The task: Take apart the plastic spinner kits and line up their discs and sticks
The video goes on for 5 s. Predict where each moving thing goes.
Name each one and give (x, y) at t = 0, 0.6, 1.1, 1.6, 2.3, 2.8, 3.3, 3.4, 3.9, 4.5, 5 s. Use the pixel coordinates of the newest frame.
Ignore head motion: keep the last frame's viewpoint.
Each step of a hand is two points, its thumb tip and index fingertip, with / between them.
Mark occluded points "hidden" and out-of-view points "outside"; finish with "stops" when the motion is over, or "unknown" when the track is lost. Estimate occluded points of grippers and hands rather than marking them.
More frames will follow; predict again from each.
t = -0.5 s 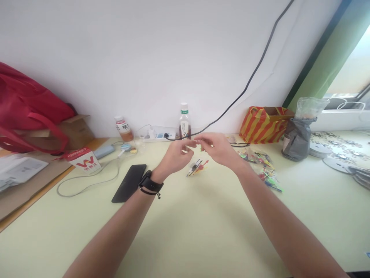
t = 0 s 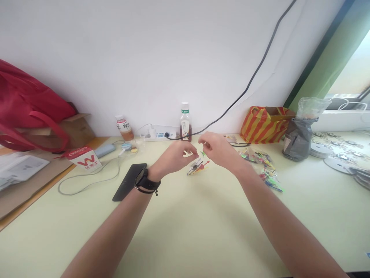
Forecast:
clear plastic zip bag: (197, 161) (198, 161) (197, 162) (198, 165) (198, 171) (194, 187) (197, 176) (197, 177) (197, 186) (199, 190) (196, 187)
black spinner disc: hidden hidden hidden hidden (194, 175) (187, 188) (189, 187) (190, 187) (191, 186) (192, 191) (189, 189)
yellow spinner disc: hidden hidden hidden hidden hidden (192, 201) (195, 199) (195, 199) (197, 197) (199, 204) (197, 201)
yellow arrow stick: hidden hidden hidden hidden hidden (195, 202) (197, 199) (197, 198) (199, 196) (201, 202) (198, 200)
green spinner disc: (203, 153) (204, 158) (203, 158) (205, 159) (205, 172) (201, 190) (202, 186) (203, 186) (204, 183) (206, 189) (203, 186)
green arrow stick: (208, 150) (205, 156) (204, 156) (205, 157) hidden hidden hidden hidden hidden hidden hidden
red spinner with arrow: (202, 167) (202, 167) (203, 168) (202, 170) (202, 177) (195, 198) (198, 194) (199, 194) (201, 191) (202, 198) (200, 195)
left hand: (200, 156)/(200, 158) (201, 157)/(201, 161) (199, 157)/(200, 161) (199, 156)/(200, 161) (200, 156)/(200, 161) (199, 167)/(197, 169) (198, 162)/(195, 150) (198, 165)/(196, 156) (196, 170)/(192, 173) (193, 170)/(194, 167) (186, 164)/(188, 165)
right hand: (208, 146)/(200, 147) (209, 149)/(204, 152) (211, 148)/(202, 153) (211, 148)/(200, 152) (201, 157)/(204, 164) (206, 168)/(201, 166) (203, 171)/(202, 155) (203, 169)/(201, 162) (206, 170)/(204, 164) (206, 168)/(206, 169) (209, 165)/(204, 167)

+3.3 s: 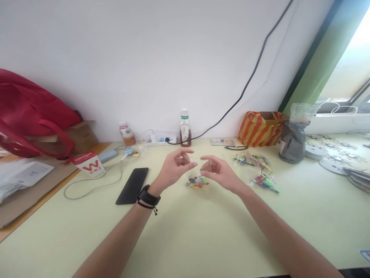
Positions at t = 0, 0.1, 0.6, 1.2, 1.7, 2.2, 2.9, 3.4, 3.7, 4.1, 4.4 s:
clear plastic zip bag: (197, 179) (197, 180) (198, 188) (199, 193) (196, 190) (198, 189) (200, 188) (197, 186) (195, 190) (194, 190) (194, 187)
left hand: (198, 165)/(195, 154) (198, 169)/(195, 160) (196, 173)/(192, 176) (193, 173)/(194, 170) (186, 168)/(189, 168) (190, 171)/(190, 169) (191, 172)/(190, 170) (192, 173)/(191, 168) (192, 172)/(191, 174) stops
right hand: (202, 173)/(201, 158) (202, 172)/(200, 166) (205, 173)/(204, 167) (205, 171)/(205, 172) (208, 168)/(203, 170) (205, 171)/(205, 170) (205, 169)/(206, 169) (204, 173)/(201, 172) (202, 174)/(202, 177) (203, 173)/(200, 171) (206, 174)/(200, 173)

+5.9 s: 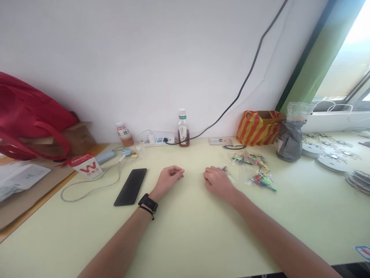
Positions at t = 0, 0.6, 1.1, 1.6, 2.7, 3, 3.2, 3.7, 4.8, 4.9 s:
clear plastic zip bag: (225, 171) (234, 170) (234, 170) (234, 170) (234, 170) (234, 170) (234, 170) (234, 170) (196, 184) (197, 181)
green spinner disc: hidden (233, 172) (233, 172) (233, 172) (233, 172) (233, 172) (233, 172) (233, 172) (200, 183) (199, 182)
left hand: (185, 170)/(184, 173) (188, 171)/(189, 173) (208, 191)/(207, 169) (212, 199)/(208, 200) (214, 209)/(212, 186) (210, 194)/(211, 184) (208, 191)/(211, 185) (201, 182)/(200, 170) (196, 177)/(191, 165) (192, 171)/(192, 166)
right hand: (211, 181)/(208, 184) (205, 176)/(202, 171) (180, 212)/(181, 173) (182, 205)/(179, 201) (189, 187)/(184, 201) (187, 190)/(183, 196) (187, 189)/(183, 195) (195, 181)/(196, 160) (202, 168)/(205, 173) (199, 164)/(203, 168)

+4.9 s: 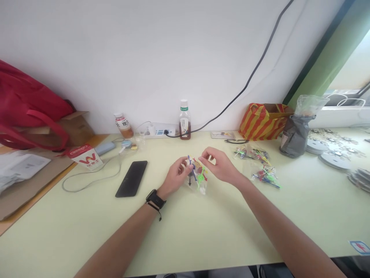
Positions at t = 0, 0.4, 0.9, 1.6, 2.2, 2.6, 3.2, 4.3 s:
clear plastic zip bag: (198, 177) (211, 150) (203, 153) (206, 144) (206, 144) (206, 144) (206, 144) hidden
black spinner disc: hidden hidden (186, 171) (181, 165) (177, 159) (176, 160) (174, 164) hidden
black arrow stick: hidden (191, 167) (192, 171) (174, 157) (178, 160) (177, 159) (189, 163) (190, 165)
white spinner disc: hidden (186, 175) (186, 175) (186, 175) (186, 175) (186, 175) (186, 175) (182, 168)
white arrow stick: hidden (184, 183) (184, 183) (184, 183) (184, 183) (184, 183) (184, 183) (192, 159)
blue spinner disc: (196, 167) (196, 171) (196, 171) (199, 180) (202, 187) stops
blue arrow stick: (194, 164) (197, 170) (197, 170) (198, 180) (203, 187) stops
green spinner disc: (201, 178) (198, 195) stops
green arrow stick: (201, 179) (199, 196) stops
left hand: (192, 166)/(192, 160) (194, 169)/(194, 166) (191, 175)/(192, 170) (176, 159)/(175, 158) (179, 164)/(177, 160) (178, 168)/(176, 166) (175, 167)/(176, 165) (184, 171)/(186, 169)
right hand: (201, 159)/(205, 163) (219, 130)/(219, 129) (209, 148)/(211, 151) (193, 178)/(195, 179) (180, 163)/(180, 163) (180, 164)/(180, 162) (191, 173)/(187, 170) (196, 161)/(194, 159)

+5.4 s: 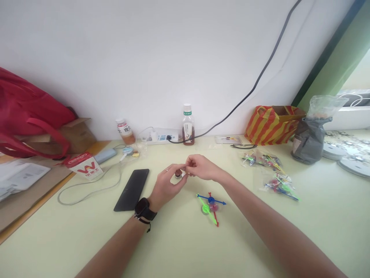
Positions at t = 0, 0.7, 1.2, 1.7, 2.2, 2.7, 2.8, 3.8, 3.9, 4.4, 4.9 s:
yellow spinner disc: (186, 169) (184, 170) (179, 185) (178, 179) stops
yellow arrow stick: hidden (185, 167) (197, 164) (201, 167) (201, 167) (201, 167) (201, 167) (201, 167) (200, 168) (197, 171) (198, 171)
blue spinner disc: (211, 200) (211, 200) (211, 200) (211, 199) (207, 180) (192, 174) (190, 174) (185, 181) stops
blue arrow stick: (212, 200) (212, 200) (212, 200) (213, 200) (210, 183) (194, 177) (192, 176) (198, 180) stops
left hand: (185, 175)/(187, 168) (184, 175)/(186, 174) (180, 186)/(182, 185) (182, 181)/(188, 176) (182, 180)/(189, 173) (188, 178)/(191, 170) (188, 178)/(191, 173) (187, 184)/(191, 174) (187, 183)/(191, 176) (185, 183)/(189, 173) (181, 183)/(185, 172)
right hand: (185, 169)/(188, 169) (186, 174)/(186, 170) (196, 168)/(192, 158) (214, 207)/(213, 199) (211, 180)/(210, 180) (192, 172)/(189, 169) (191, 174)/(186, 169) (196, 178)/(201, 166) (196, 179)/(199, 168) (198, 176)/(199, 172) (205, 216)/(213, 205)

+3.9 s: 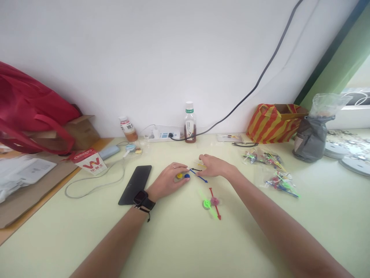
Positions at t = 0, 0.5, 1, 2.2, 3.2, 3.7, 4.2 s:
green spinner disc: (207, 204) (207, 204) (208, 205) (187, 166) (184, 183) (180, 183) (179, 181)
green arrow stick: (208, 205) (208, 205) (211, 207) (188, 165) (193, 162) (202, 165) (204, 169)
left hand: (188, 179)/(192, 172) (187, 179)/(191, 169) (183, 179)/(187, 168) (189, 171)/(189, 163) (182, 187)/(181, 188) (179, 182)/(186, 173) (179, 180)/(185, 172)
right hand: (197, 175)/(200, 165) (199, 172)/(200, 168) (206, 210)/(214, 200) (190, 165)/(190, 163) (193, 165)/(192, 166) (201, 175)/(202, 166) (212, 204)/(213, 191)

